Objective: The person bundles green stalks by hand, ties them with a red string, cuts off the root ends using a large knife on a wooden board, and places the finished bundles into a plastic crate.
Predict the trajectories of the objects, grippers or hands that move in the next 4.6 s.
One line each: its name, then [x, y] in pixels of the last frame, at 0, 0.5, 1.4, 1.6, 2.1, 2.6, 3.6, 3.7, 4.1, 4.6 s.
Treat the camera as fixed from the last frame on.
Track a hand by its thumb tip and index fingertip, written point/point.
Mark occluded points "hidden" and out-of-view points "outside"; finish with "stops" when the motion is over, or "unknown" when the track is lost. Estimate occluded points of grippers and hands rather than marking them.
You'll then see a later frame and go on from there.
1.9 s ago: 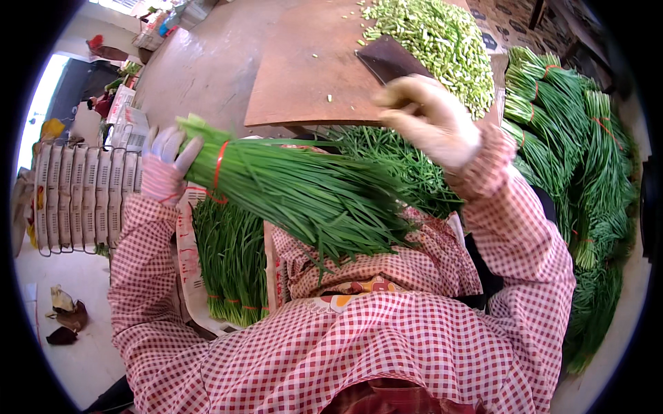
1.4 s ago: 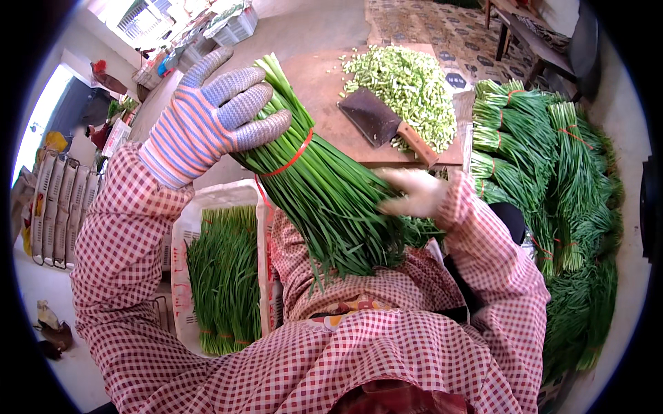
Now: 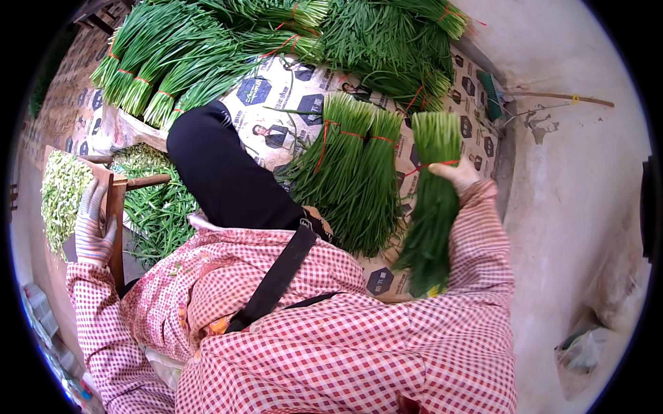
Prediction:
bundle of green chives tied with red string: [435, 197] [363, 160] [371, 129] [371, 129] [371, 129] [371, 129] [371, 129] [371, 129] [371, 129] hidden
bundle of green chives tied with long-tailed red string: [202, 95] [202, 95] [202, 95] [202, 95] [202, 95] [204, 94] [253, 112] [256, 110] [270, 108] hidden
left hand: [104, 220]/[101, 185] [114, 266]/[104, 230] [153, 234]/[138, 216] [154, 229]/[142, 211] [177, 258]/[169, 245] [185, 263]/[180, 253] [190, 264]/[184, 254] [189, 266]/[184, 256] [189, 269]/[181, 256] [151, 365]/[129, 369]
right hand: [432, 165]/[434, 149] [358, 157]/[391, 144] [272, 140]/[279, 143] [217, 145]/[219, 147] [176, 133]/[193, 134] [175, 122]/[180, 126] [261, 161]/[288, 132] [265, 152]/[286, 130] [280, 126]/[272, 137] [90, 240]/[57, 179]

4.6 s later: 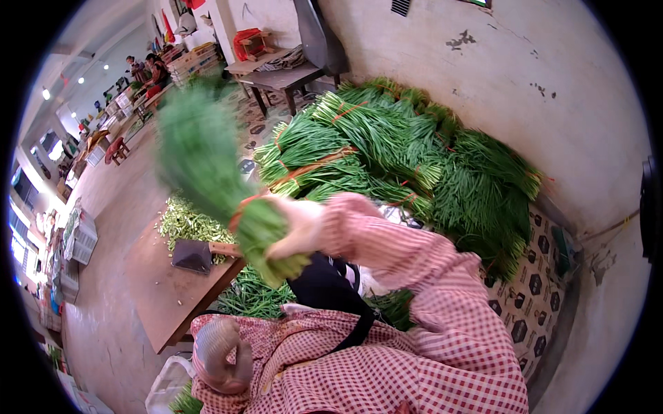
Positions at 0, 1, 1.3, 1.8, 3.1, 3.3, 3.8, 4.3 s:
bundle of green chives tied with long-tailed red string: [218, 184] [232, 342] [227, 344] [184, 292] [189, 285] [191, 280] stops
cleaver with wooden handle: [203, 255] [220, 251] [215, 253] [207, 211] [212, 233] [214, 232] [217, 253] [220, 256]
left hand: [245, 345]/[236, 333] [263, 356]/[216, 338] [248, 353]/[220, 336] [197, 309]/[167, 286] [207, 294]/[192, 284] [207, 293]/[186, 281] [215, 296]/[181, 277] [209, 293]/[187, 280]
right hand: [277, 259]/[260, 209] [252, 250]/[243, 231] [244, 255]/[242, 247] [237, 238]/[234, 221] [233, 246]/[231, 242] [233, 249]/[229, 243] [236, 267]/[229, 258] [240, 267]/[234, 259]

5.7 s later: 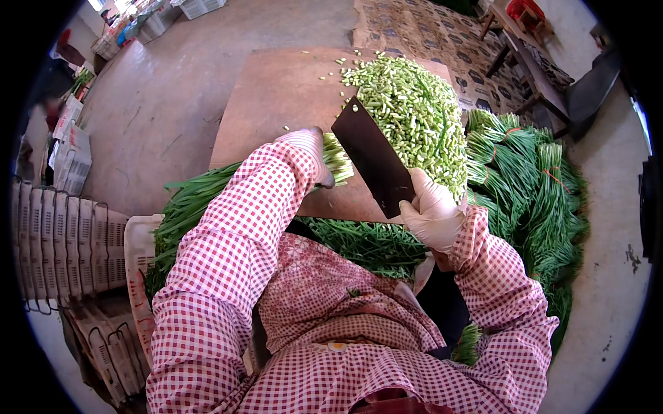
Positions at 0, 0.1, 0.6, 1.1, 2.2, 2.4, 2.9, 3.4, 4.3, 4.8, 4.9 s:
bundle of green chives tied with long-tailed red string: [223, 188] [221, 188] [222, 185] [227, 183] [212, 185] [210, 191] [233, 230] [251, 285] [236, 251] [233, 245] [232, 243]
cleaver with wooden handle: [379, 171] [378, 167] [378, 168] [349, 148] [321, 132] [317, 115] [374, 137] [387, 165] stops
left hand: [329, 185]/[311, 145] [328, 184]/[310, 145] [329, 184]/[312, 145] [333, 190]/[314, 146] [318, 182]/[301, 139] [320, 176]/[306, 136] [312, 256]/[300, 205] [300, 359]/[303, 341] [209, 267]/[247, 230] [213, 258]/[243, 227] [214, 256]/[242, 227]
right hand: [404, 205]/[404, 185] [402, 203]/[402, 184] [395, 206]/[397, 183] [370, 176]/[372, 159] [345, 170]/[344, 152] [340, 160]/[341, 140] [366, 182]/[367, 160] [316, 329]/[302, 281] [356, 326]/[343, 298] [327, 319]/[309, 307] [322, 315]/[312, 305]

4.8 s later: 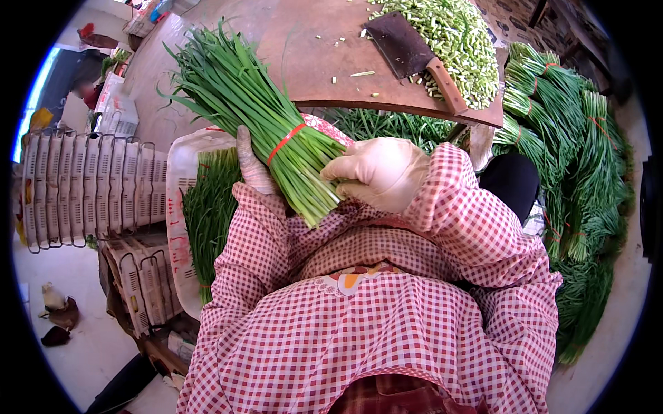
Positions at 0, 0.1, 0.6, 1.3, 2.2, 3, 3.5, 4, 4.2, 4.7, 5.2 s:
bundle of green chives tied with long-tailed red string: [261, 119] [260, 117] [259, 127] [256, 114] [275, 109] [278, 107] [270, 109] [251, 96] [316, 97] [332, 99] [273, 122]
left hand: [239, 124]/[274, 109] [240, 122]/[272, 109] [220, 136]/[253, 114] [216, 120]/[247, 86] [225, 112]/[262, 90] [234, 109]/[273, 85] [224, 114]/[261, 89] [215, 100]/[248, 87] [278, 116]/[303, 113] [288, 99]/[327, 92] [240, 122]/[277, 108]
right hand: [347, 190]/[329, 176] [343, 188]/[334, 177] [395, 166]/[397, 162] [325, 145]/[314, 123] [430, 200]/[428, 192] [337, 164]/[327, 155] [468, 203]/[459, 190] [338, 160]/[319, 94] [387, 124]/[361, 115] [395, 132]/[375, 127] [346, 171]/[350, 146]

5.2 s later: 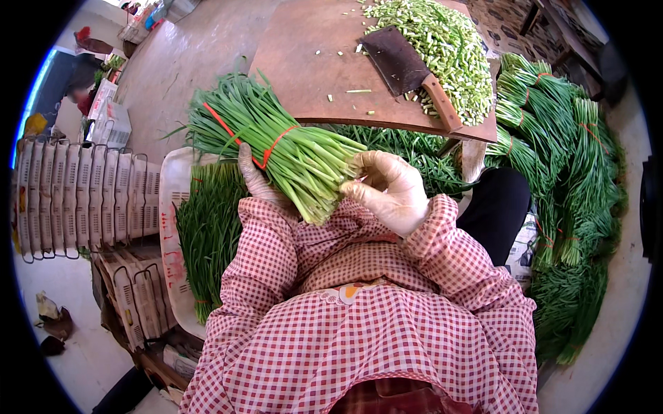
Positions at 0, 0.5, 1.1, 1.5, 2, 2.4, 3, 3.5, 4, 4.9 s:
left hand: [236, 140]/[273, 124] [244, 137]/[282, 125] [260, 131]/[280, 126] [266, 139]/[276, 130] [271, 139]/[279, 131] [268, 135]/[284, 126] [253, 118]/[275, 115] [268, 123]/[276, 123] [280, 126]/[267, 125] [255, 137]/[277, 128]
right hand: [343, 192]/[348, 166] [416, 190]/[417, 188] [474, 192]/[475, 170] [358, 173]/[366, 160] [340, 163]/[356, 163] [334, 148]/[345, 155] [441, 202]/[449, 191] [352, 189]/[365, 167] [356, 180]/[364, 174] [424, 190]/[433, 156]

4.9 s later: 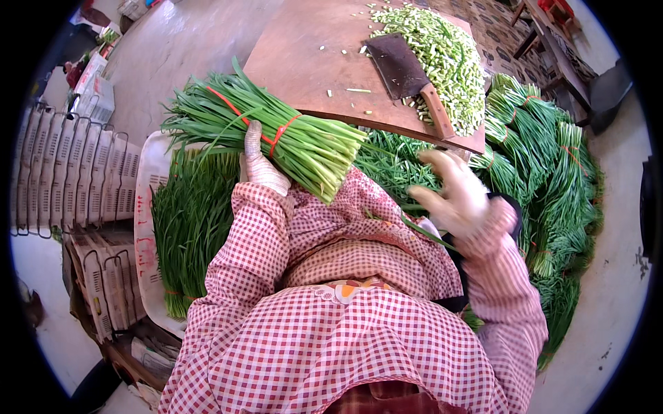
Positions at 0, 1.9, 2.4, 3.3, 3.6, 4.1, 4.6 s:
bundle of green chives tied with long-tailed red string: [264, 126] [260, 115] [261, 112] [283, 109] [281, 111] [277, 112] [274, 113]
left hand: [254, 122]/[275, 117] [295, 124]/[289, 119] [282, 128]/[292, 117] [295, 124]/[302, 113] [286, 119]/[288, 115] [292, 114]/[282, 110] [279, 119]/[275, 120]
right hand: [419, 192]/[429, 161] [316, 152]/[333, 142] [324, 165]/[333, 156] [326, 159]/[341, 158] [348, 192]/[361, 195] [349, 158]/[357, 149] [385, 181]/[388, 177]

